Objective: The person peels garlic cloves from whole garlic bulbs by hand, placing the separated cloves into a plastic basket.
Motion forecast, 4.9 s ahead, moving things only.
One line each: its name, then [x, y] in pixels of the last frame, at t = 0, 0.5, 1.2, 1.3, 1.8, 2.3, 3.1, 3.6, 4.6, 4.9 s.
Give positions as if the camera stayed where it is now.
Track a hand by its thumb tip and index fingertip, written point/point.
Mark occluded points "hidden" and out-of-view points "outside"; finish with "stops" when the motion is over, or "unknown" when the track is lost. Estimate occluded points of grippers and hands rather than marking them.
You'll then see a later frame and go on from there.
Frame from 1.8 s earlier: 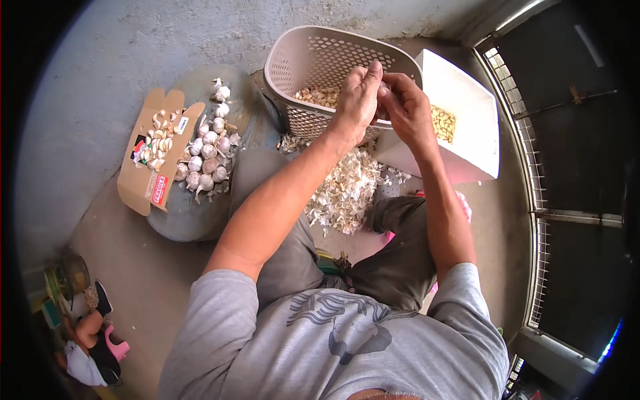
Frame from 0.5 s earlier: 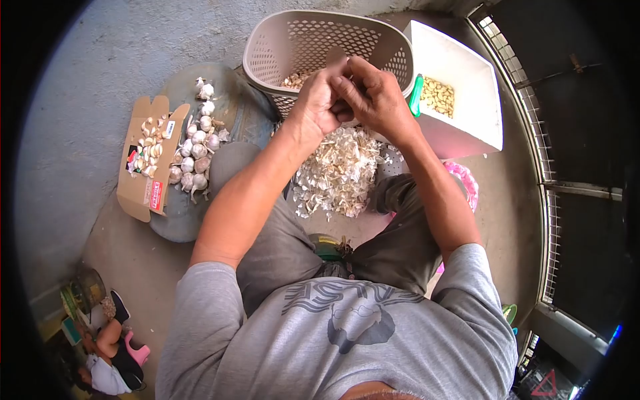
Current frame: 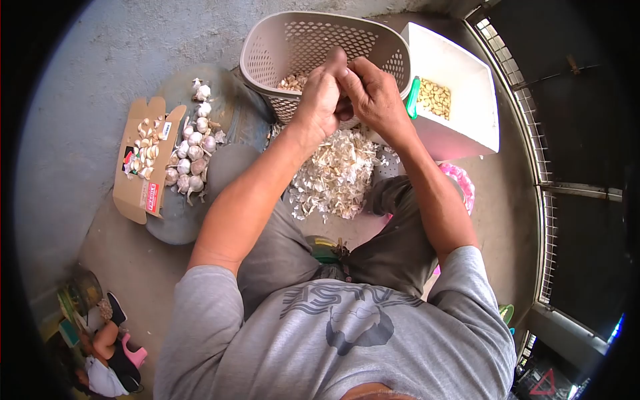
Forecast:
partly separated garlic bulb: [341, 78] [330, 78] [355, 67] [352, 69] [345, 75] [343, 68] [361, 66] [365, 68] [367, 51] [367, 58]
left hand: [338, 47]/[347, 75] [326, 50]/[338, 74] [350, 59]/[355, 65] [349, 61]/[352, 67] [341, 63]/[353, 66] [342, 62]/[350, 63] [355, 58]/[362, 65] [364, 60]/[367, 73] [366, 51]/[368, 62] [367, 57]/[369, 66]
right hand: [337, 73]/[345, 78] [341, 73]/[343, 79] [359, 63]/[358, 54] [354, 66]/[355, 56] [352, 70]/[351, 64] [349, 65]/[350, 60] [364, 55]/[356, 55] [368, 66]/[364, 65] [372, 54]/[372, 52] [372, 57]/[371, 56]

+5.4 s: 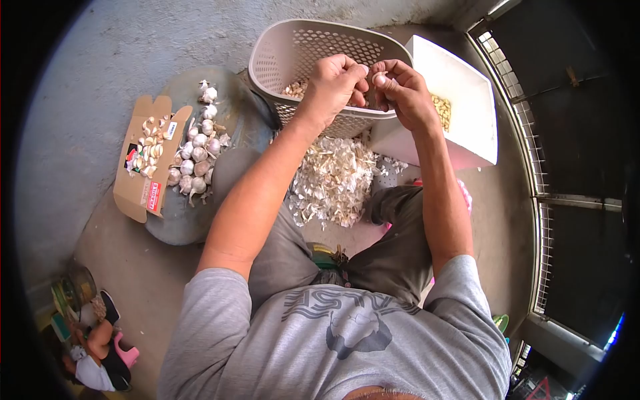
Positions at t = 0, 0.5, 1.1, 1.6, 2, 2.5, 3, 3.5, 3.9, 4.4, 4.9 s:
partly separated garlic bulb: [380, 78] [371, 86] [386, 79] [378, 78] [371, 80] [374, 79] [396, 66] [378, 77] [370, 74] [372, 78] [375, 81]
left hand: [365, 67]/[365, 77] [365, 75]/[360, 84] [369, 92]/[369, 94] [376, 79]/[374, 78] [370, 77]/[367, 80] [372, 73]/[364, 77] [359, 57]/[362, 62] [372, 71]/[369, 57] [373, 84]/[373, 69] [373, 87]/[369, 69] [375, 79]/[376, 78]
right hand: [377, 75]/[375, 71] [359, 91]/[368, 83] [380, 79]/[386, 76] [378, 73]/[379, 81] [375, 68]/[372, 81] [374, 67]/[370, 78] [399, 57]/[390, 65] [391, 64]/[374, 61] [381, 70]/[376, 75] [381, 86]/[380, 89] [368, 90]/[371, 75]

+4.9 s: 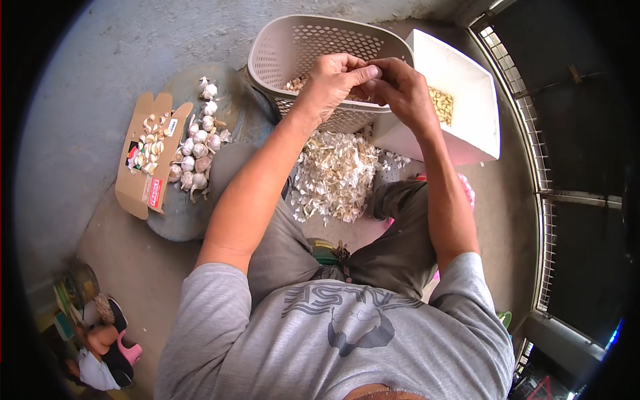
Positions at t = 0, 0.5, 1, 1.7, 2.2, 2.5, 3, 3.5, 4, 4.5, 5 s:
partly separated garlic bulb: [374, 73] [364, 62] [349, 71] [352, 73] [358, 64] [362, 71] [352, 64] [373, 70] [364, 61] [368, 72] [380, 64]
left hand: [374, 71]/[375, 71] [366, 60]/[376, 74] [350, 69]/[360, 76] [347, 63]/[359, 72] [356, 52]/[360, 66] [360, 58]/[362, 72] [352, 51]/[354, 64] [376, 70]/[371, 63] [360, 53]/[356, 63] [367, 57]/[369, 76] [383, 119]/[378, 110]
right hand: [367, 82]/[370, 67] [365, 65]/[369, 63] [355, 71]/[365, 74] [360, 63]/[362, 64] [359, 67]/[359, 80] [360, 74]/[363, 82] [391, 64]/[388, 66] [394, 52]/[366, 55] [365, 61]/[363, 71] [372, 64]/[367, 82] [385, 57]/[379, 64]

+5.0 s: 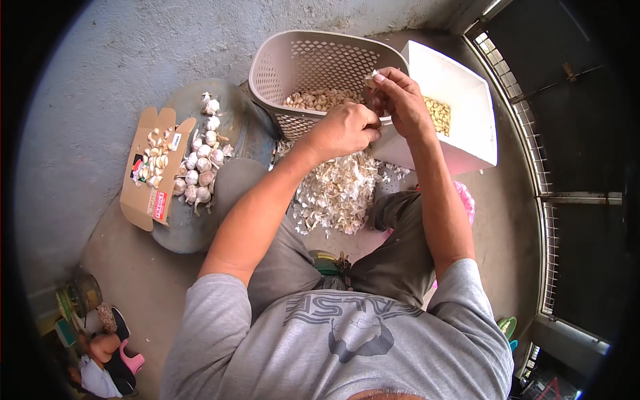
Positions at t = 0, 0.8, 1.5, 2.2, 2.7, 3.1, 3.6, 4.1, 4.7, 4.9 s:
partly separated garlic bulb: [374, 79] [362, 82] [364, 77] [368, 83] [363, 89] [370, 88] [371, 83] [370, 76] [366, 81] [364, 90]
left hand: [379, 133]/[374, 124] [363, 82]/[361, 82] [368, 85]/[359, 83] [368, 88]/[362, 89] [362, 89]/[357, 94] [368, 87]/[367, 91] [368, 80]/[364, 69] [353, 71]/[355, 63] [365, 82]/[370, 83] [364, 84]/[364, 88]
right hand: [379, 73]/[373, 79] [369, 75]/[367, 86] [380, 69]/[367, 76] [380, 72]/[368, 76] [363, 79]/[365, 92] [372, 76]/[372, 91] [377, 73]/[367, 86] [376, 77]/[363, 72] [369, 90]/[367, 75] [364, 95]/[367, 72]

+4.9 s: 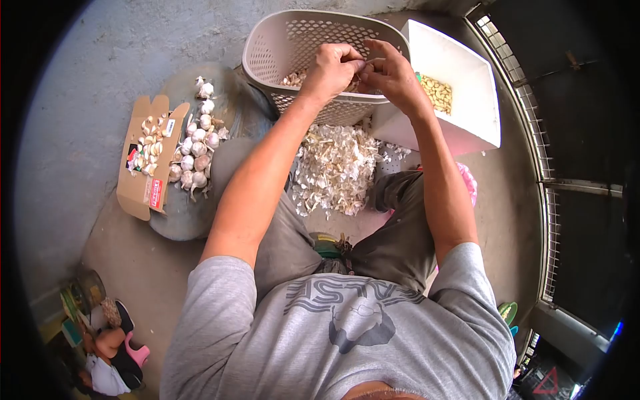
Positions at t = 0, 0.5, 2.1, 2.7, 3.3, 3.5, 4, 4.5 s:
pink mesh garlic sack: [468, 182] [468, 182] [468, 182] [468, 182] [468, 182] [462, 231] [458, 209] [463, 203]
left hand: [363, 59]/[362, 63] [367, 56]/[362, 63] [455, 103]/[412, 38] [238, 251]/[235, 245] [152, 332]/[151, 330] [142, 339]/[140, 338] [233, 284]/[230, 283] [239, 286]/[236, 287]
right hand: [363, 70]/[365, 47] [374, 63]/[374, 52] [445, 70]/[366, 30] [427, 254]/[422, 249] [395, 281]/[391, 279] [421, 246]/[420, 242] [438, 204]/[433, 202] [455, 211]/[458, 210]

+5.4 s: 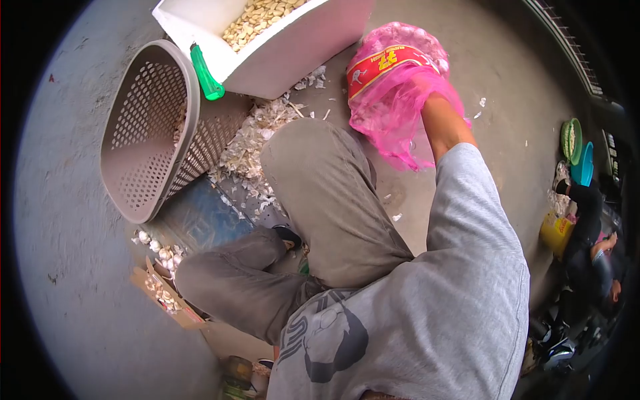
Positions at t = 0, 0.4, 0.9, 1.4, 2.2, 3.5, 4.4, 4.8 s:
pink mesh garlic sack: [400, 88] [400, 103] [310, 194] stops
whole white garlic bulb: hidden hidden [467, 188] [185, 263] [193, 218] [185, 204] [172, 231] [167, 225]
left hand: [281, 317]/[285, 316] [273, 316]/[278, 313] [211, 322]/[203, 312] [194, 273]/[190, 253] [174, 210]/[187, 213] [190, 215]/[170, 205] [158, 217]/[172, 214] [149, 222]/[160, 213]
right hand: [390, 85]/[396, 75] [397, 100]/[399, 87] [464, 189]/[458, 180] [171, 269]/[195, 259] [185, 231]/[182, 213] [193, 181]/[199, 185] [175, 240]/[189, 241] [193, 233]/[190, 214]

